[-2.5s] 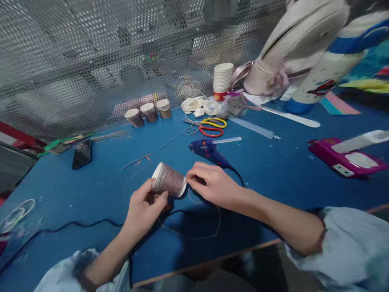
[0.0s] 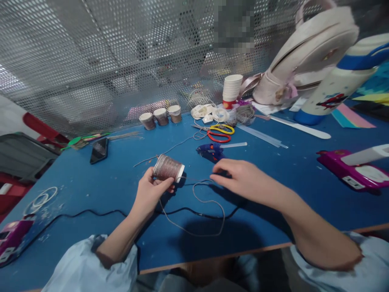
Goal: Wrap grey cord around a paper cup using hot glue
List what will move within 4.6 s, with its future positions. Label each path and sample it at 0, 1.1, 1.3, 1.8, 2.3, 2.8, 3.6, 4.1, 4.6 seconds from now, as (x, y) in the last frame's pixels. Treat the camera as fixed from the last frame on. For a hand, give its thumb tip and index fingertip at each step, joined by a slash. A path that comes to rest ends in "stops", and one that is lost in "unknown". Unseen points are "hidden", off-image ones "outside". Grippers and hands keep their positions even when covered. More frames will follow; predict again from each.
blue hot glue gun: (211, 151) (206, 178) (205, 178) (203, 185) (205, 185) (206, 184) (208, 183) (211, 173) (212, 176)
grey cord: (205, 235) (213, 240) stops
right hand: (213, 177)/(215, 178) (203, 185)/(211, 188) (202, 185)/(211, 188) (203, 192)/(205, 190) (206, 193)/(208, 190) (206, 191)/(208, 188) (207, 188)/(211, 189) (206, 180)/(216, 185) (207, 182)/(217, 186)

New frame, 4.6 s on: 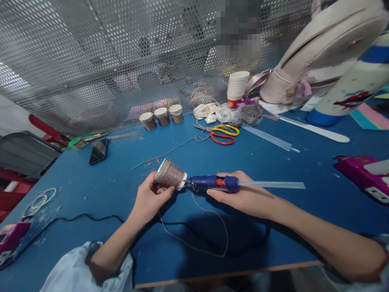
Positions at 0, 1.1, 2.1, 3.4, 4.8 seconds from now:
blue hot glue gun: (213, 183) (218, 176) (220, 171) (212, 163) (212, 163)
right hand: (208, 190)/(219, 194) (212, 183)/(224, 193) (213, 179)/(231, 190) (210, 190)/(211, 182) (188, 186)/(190, 191)

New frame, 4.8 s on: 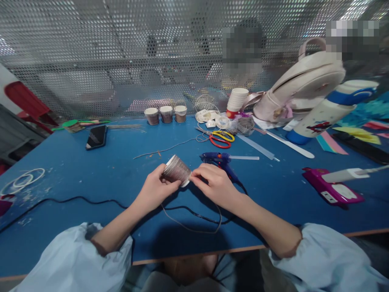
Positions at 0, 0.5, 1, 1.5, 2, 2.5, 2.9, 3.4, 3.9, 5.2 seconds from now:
cord-wrapped paper cup: (177, 170) (178, 172) (179, 173) (180, 173) (181, 173) (181, 173) (181, 173) (181, 174) (181, 169) (170, 162)
left hand: (181, 182)/(173, 177) (182, 183)/(174, 178) (183, 184)/(174, 179) (183, 185)/(176, 179) (184, 186)/(177, 179) (183, 186)/(177, 179) (182, 187)/(179, 178) (179, 183)/(176, 177) (178, 174)/(177, 170) (172, 165)/(170, 164)
right hand: (192, 177)/(193, 182) (193, 177)/(194, 180) (196, 178)/(195, 180) (195, 176)/(196, 180) (196, 176)/(197, 179) (198, 175)/(198, 179) (199, 175)/(199, 179) (198, 173)/(195, 176) (189, 187)/(189, 172) (203, 206)/(198, 197)

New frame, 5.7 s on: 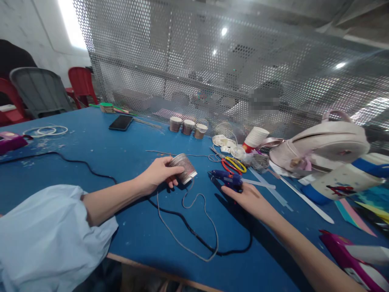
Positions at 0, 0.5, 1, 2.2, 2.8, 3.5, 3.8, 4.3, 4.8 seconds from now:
blue hot glue gun: (227, 178) (229, 187) (224, 199) (223, 202) (226, 201) (231, 197) (232, 196) (233, 183) (225, 179)
grey cord: (204, 260) (204, 263) (202, 267) (202, 269) (202, 269) (203, 269) (203, 269) (204, 267) (204, 265)
left hand: (186, 169)/(182, 169) (187, 173)/(183, 173) (187, 175)/(182, 175) (186, 176)/(182, 175) (185, 177)/(182, 175) (185, 177)/(182, 174) (184, 177)/(182, 174) (185, 174)/(183, 173) (187, 170)/(182, 172)
right hand: (223, 186)/(225, 189) (221, 191)/(221, 202) (214, 204)/(221, 211) (215, 206)/(221, 215) (217, 205)/(224, 213) (219, 201)/(230, 214) (220, 200)/(235, 219) (225, 184)/(222, 194) (238, 199)/(258, 214)

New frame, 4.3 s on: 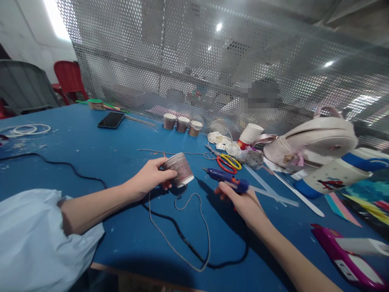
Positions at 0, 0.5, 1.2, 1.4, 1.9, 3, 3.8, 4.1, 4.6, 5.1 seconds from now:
cord-wrapped paper cup: (179, 170) (177, 170) (179, 170) (179, 175) (181, 182) (182, 180) stops
blue hot glue gun: (227, 180) (219, 177) stops
left hand: (178, 173)/(176, 172) (180, 169)/(175, 171) (182, 175)/(176, 177) (183, 178)/(178, 179) (185, 182)/(180, 184) (184, 186)/(180, 188) (183, 187)/(179, 189) stops
right hand: (219, 182)/(217, 192) (233, 197)/(253, 211) (187, 186)/(192, 188) (191, 190)/(192, 194) (197, 189)/(196, 192) stops

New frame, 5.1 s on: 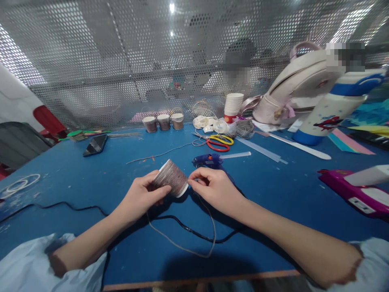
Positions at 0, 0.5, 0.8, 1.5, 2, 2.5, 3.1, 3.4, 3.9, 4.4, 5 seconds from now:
cord-wrapped paper cup: (172, 178) (172, 178) (172, 177) (172, 177) (167, 171) stops
blue hot glue gun: (209, 162) (209, 162) (209, 162) (209, 162) (209, 162) (210, 162) (206, 185) (204, 189) (203, 193) (205, 193) (208, 190)
left hand: (173, 186)/(169, 191) (171, 187)/(167, 190) (170, 187)/(167, 187) (175, 185)/(169, 179) (170, 179)/(163, 177) (169, 178)/(162, 175) stops
right hand: (190, 181)/(190, 185) (190, 181)/(190, 186) (189, 186)/(185, 176) (189, 191)/(184, 178) (216, 186)/(232, 196) (206, 170)/(207, 174) (199, 191)/(208, 197) (199, 196)/(206, 201) (202, 202)/(205, 204) (202, 197)/(208, 203) (203, 194)/(211, 202)

